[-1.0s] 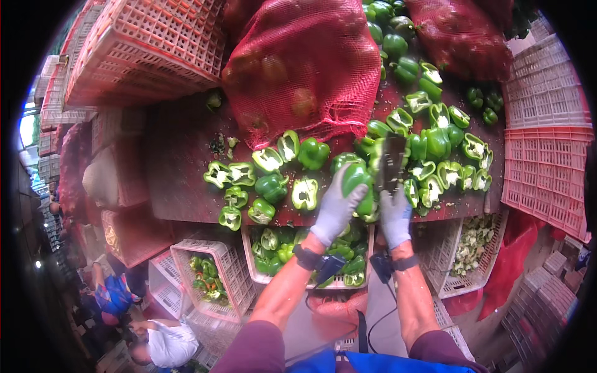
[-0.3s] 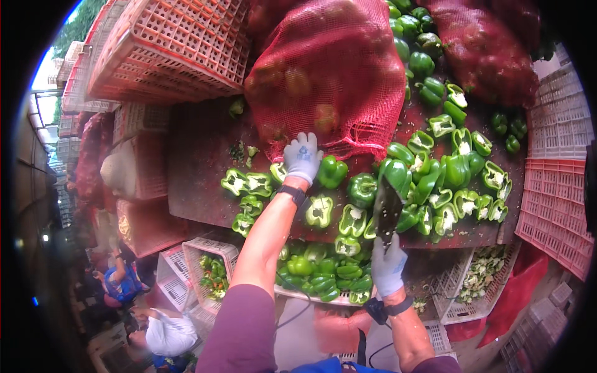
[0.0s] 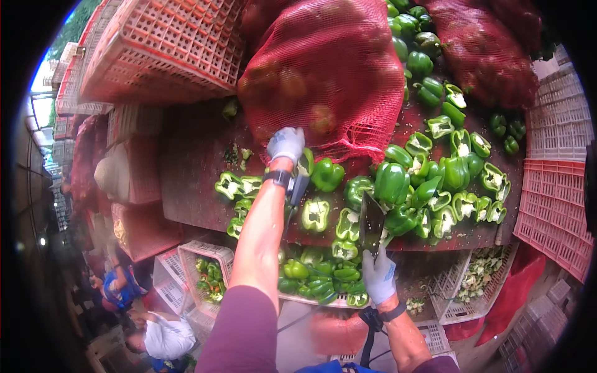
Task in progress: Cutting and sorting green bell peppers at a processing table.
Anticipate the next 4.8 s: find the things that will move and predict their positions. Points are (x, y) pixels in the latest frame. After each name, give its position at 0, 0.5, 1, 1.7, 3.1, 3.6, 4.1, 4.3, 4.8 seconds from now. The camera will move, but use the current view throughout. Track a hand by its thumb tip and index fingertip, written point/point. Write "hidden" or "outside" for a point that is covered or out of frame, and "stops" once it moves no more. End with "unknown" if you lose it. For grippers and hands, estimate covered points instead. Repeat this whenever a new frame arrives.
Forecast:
dark-bladed cleaver: (371, 224) (379, 226) (382, 221) (357, 207) (388, 217) (374, 184) (349, 216) (342, 223) (347, 211)
red mesh sack of peppers: (324, 79) (341, 62) (327, 85) stops
green bell pepper: hidden hidden (314, 157) (345, 201) hidden hidden hidden hidden hidden
light green bell pepper: hidden hidden hidden hidden (298, 153) (338, 212) (343, 211) (337, 209) (339, 199)
left hand: (300, 128)/(293, 138) (331, 124)/(313, 121) (313, 147)/(304, 136) (339, 200)/(331, 189) (294, 148)/(279, 128) (311, 187)/(309, 181) (313, 221)/(316, 217) (331, 216)/(317, 209) (335, 201)/(322, 197)
right hand: (365, 255)/(369, 248) (371, 253)/(376, 244) (374, 252)/(377, 245) (358, 243)/(362, 230) (379, 250)/(381, 244) (364, 218)/(372, 210) (355, 241)/(356, 232) (348, 234)/(350, 229) (345, 235)/(349, 224)

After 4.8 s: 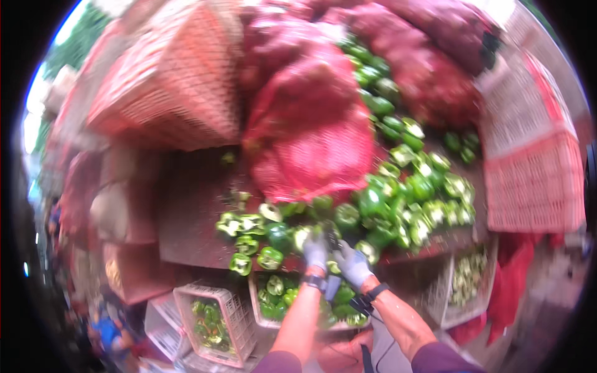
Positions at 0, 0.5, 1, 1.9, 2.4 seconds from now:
dark-bladed cleaver: (333, 237) (454, 250) (440, 236) (466, 223) (466, 223)
light green bell pepper: (324, 230) (320, 239) (294, 284) (281, 300) (283, 311)
left hand: (321, 233)/(309, 231) (315, 242)/(307, 233) (282, 291)/(286, 276) (291, 306)/(276, 291) (266, 319)/(271, 309)
right hand: (336, 255)/(336, 247) (444, 273)/(452, 262) (408, 259)/(415, 246) (284, 300)/(281, 288) (291, 299)/(283, 299)

